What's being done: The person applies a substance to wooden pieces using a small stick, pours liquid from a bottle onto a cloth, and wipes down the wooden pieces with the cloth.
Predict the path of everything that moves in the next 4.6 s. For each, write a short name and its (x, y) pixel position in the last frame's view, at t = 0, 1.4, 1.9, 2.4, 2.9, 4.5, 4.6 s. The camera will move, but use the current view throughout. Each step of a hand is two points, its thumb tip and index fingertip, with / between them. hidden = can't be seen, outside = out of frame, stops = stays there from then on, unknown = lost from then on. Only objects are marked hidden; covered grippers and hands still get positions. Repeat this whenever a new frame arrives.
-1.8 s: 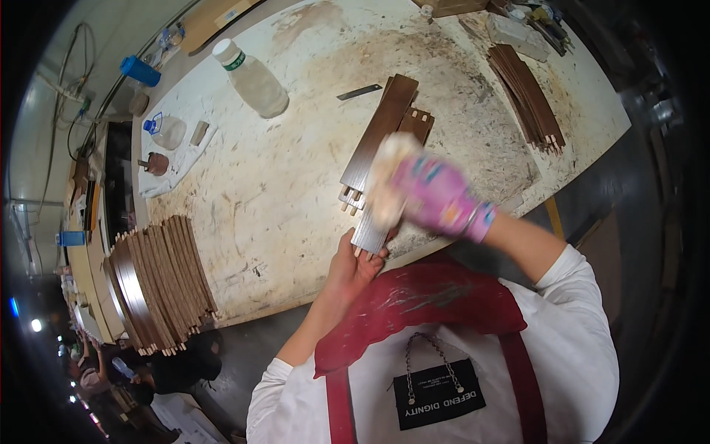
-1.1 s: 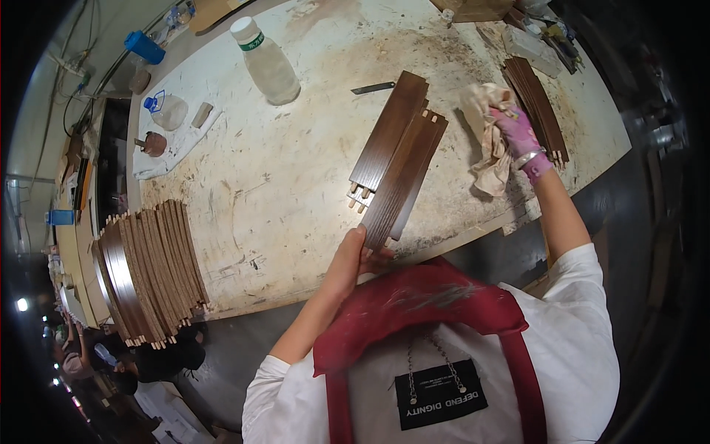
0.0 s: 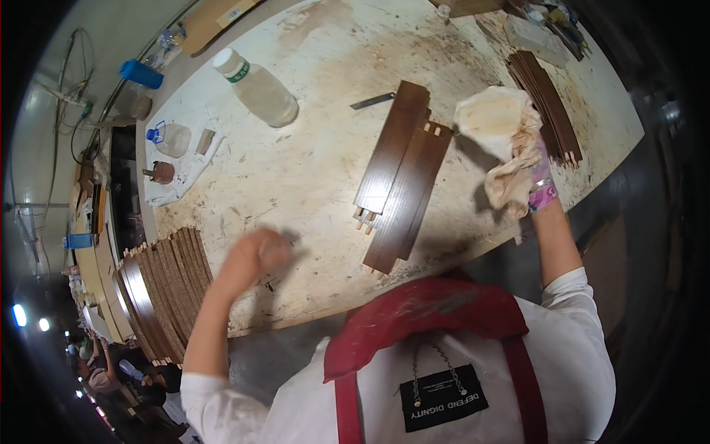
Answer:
stained beige cloth: (501, 139) (364, 165) (331, 166) (447, 114) (397, 195) (468, 166) (438, 214)
clear bottle with white cap and green label: (260, 91) (237, 120) (261, 133) (248, 103) stops
brown wooden slat with dowels: (408, 200) (408, 200) (408, 200) (408, 200) (408, 208) (388, 194) (384, 189)
left hand: (280, 249)/(275, 232) (239, 124)/(265, 95) (256, 152)/(261, 111) (253, 101)/(233, 91) (394, 266)/(369, 239) (380, 267)/(352, 237) (378, 269)/(347, 240)
right hand: (526, 129)/(510, 120) (369, 137)/(356, 139) (337, 120)/(331, 124) (474, 91)/(456, 91) (416, 218)/(411, 199) (470, 139)/(459, 137) (429, 179)/(420, 175)

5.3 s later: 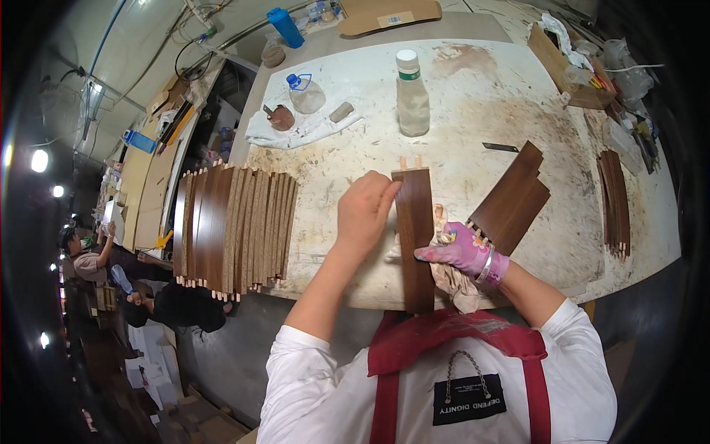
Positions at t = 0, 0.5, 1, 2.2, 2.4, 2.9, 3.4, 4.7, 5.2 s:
stained beige cloth: (453, 272) (439, 252) (436, 257) (438, 261) (438, 262) (437, 258) (437, 261) (487, 221) (511, 129)
brown wooden slat with dowels: (416, 239) (405, 211) (401, 208) (415, 210) (413, 212) (412, 211) (410, 214) (426, 191) (449, 233)
left hand: (394, 184)/(385, 192) (307, 130)/(307, 127) (311, 140)/(311, 136) (383, 141)/(376, 147) (386, 141)/(379, 148) (385, 143)/(379, 149) (381, 142)/(376, 149) (401, 250)/(406, 233) (412, 290)/(416, 273)
right hand: (428, 250)/(425, 243) (415, 221)/(411, 223) (410, 223)/(404, 226) (408, 222)/(424, 238) (407, 224)/(426, 238) (407, 222)/(432, 232) (406, 223)/(428, 234) (489, 182)/(483, 188) (517, 135)/(509, 119)

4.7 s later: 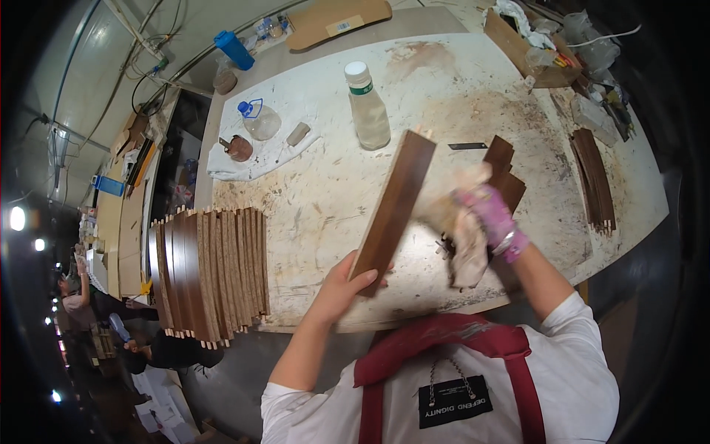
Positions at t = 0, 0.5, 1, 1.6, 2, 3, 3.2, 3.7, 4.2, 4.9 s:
stained beige cloth: (463, 228) (477, 130) (502, 172) (510, 187) (513, 192) (462, 202) (464, 208) (459, 211) (444, 226) (427, 228)
brown wooden slat with dowels: (394, 211) (419, 247) (421, 216) (407, 226) (369, 234) (171, 274) (170, 267) (167, 266) (166, 272) (166, 272)
left hand: (379, 272)/(381, 253) (396, 313)/(398, 293) (401, 272)/(401, 242) (403, 272)/(390, 251) (353, 265)/(363, 257) (177, 291)/(164, 281) (185, 291)/(169, 281) (192, 300)/(158, 288) (171, 302)/(168, 285) (199, 315)/(159, 304)
right hand: (460, 188)/(455, 194) (484, 135)/(474, 120) (525, 156)/(511, 152) (522, 184)/(514, 172) (531, 184)/(518, 175) (479, 175)/(456, 174) (482, 183)/(458, 182) (474, 183)/(454, 181) (454, 193)/(432, 193) (433, 194)/(412, 196)

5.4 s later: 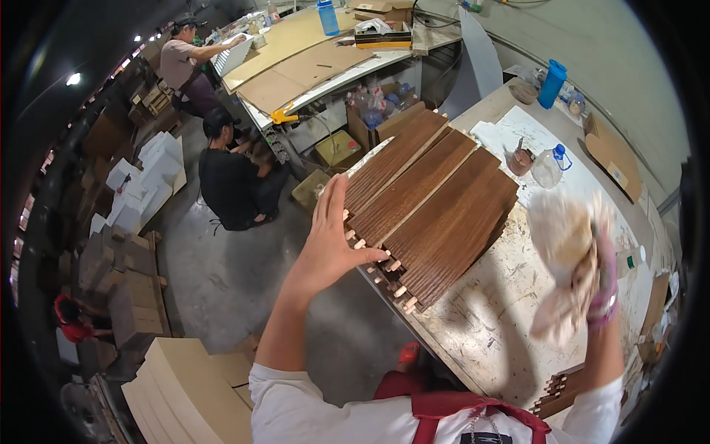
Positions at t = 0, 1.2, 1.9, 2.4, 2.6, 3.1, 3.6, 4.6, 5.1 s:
stained beige cloth: (566, 258) (638, 382) (569, 376) (584, 361) (599, 353) (567, 364) (563, 371) (594, 382) (584, 392)
left hand: (382, 255)/(341, 174) (508, 351)/(509, 347) (540, 390)/(552, 368) (541, 387)/(557, 364) (545, 387)/(562, 365) (546, 390)/(561, 364) (546, 390)/(559, 365) (598, 356)/(597, 352) (589, 346)/(584, 345)

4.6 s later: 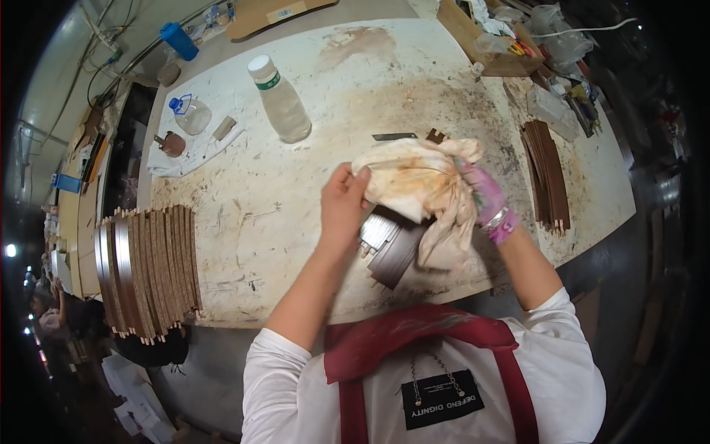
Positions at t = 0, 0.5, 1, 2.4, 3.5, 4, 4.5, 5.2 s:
stained beige cloth: (424, 191) (430, 208) (421, 186) (455, 220) (479, 159) (384, 174) (416, 132) (404, 150)
clear bottle with white cap and green label: (282, 103) (282, 103) (277, 105) (402, 160) (288, 92) stops
left hand: (374, 176)/(374, 171) (368, 171)/(367, 173) (291, 124)/(262, 97) (367, 159)/(409, 141) (304, 125)/(277, 110) (385, 244)/(360, 225) (383, 249)/(362, 231) (381, 251)/(358, 231)
right hand: (454, 160)/(431, 160) (457, 185)/(431, 182) (454, 169)/(427, 164) (471, 182)/(453, 176) (502, 129)/(483, 123) (391, 183)/(388, 174) (415, 148)/(417, 142) (419, 161)/(413, 154)

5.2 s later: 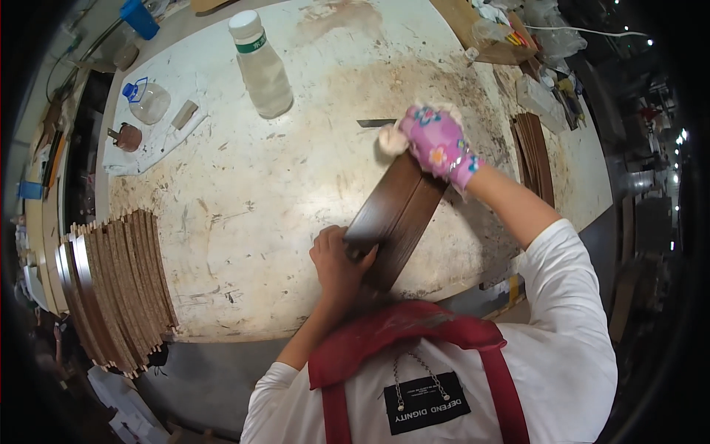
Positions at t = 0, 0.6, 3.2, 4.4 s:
stained beige cloth: (395, 138) (408, 157) (469, 149) (492, 158)
brown wooden slat with dowels: (386, 198) (386, 198) (405, 204) hidden
left hand: (370, 250)/(346, 230) (369, 254)/(346, 226) (353, 248)/(373, 249) (203, 320)/(186, 307)
right hand: (411, 151)/(404, 142) (416, 165)/(421, 148) (471, 139)/(464, 123) (493, 148)/(497, 140)

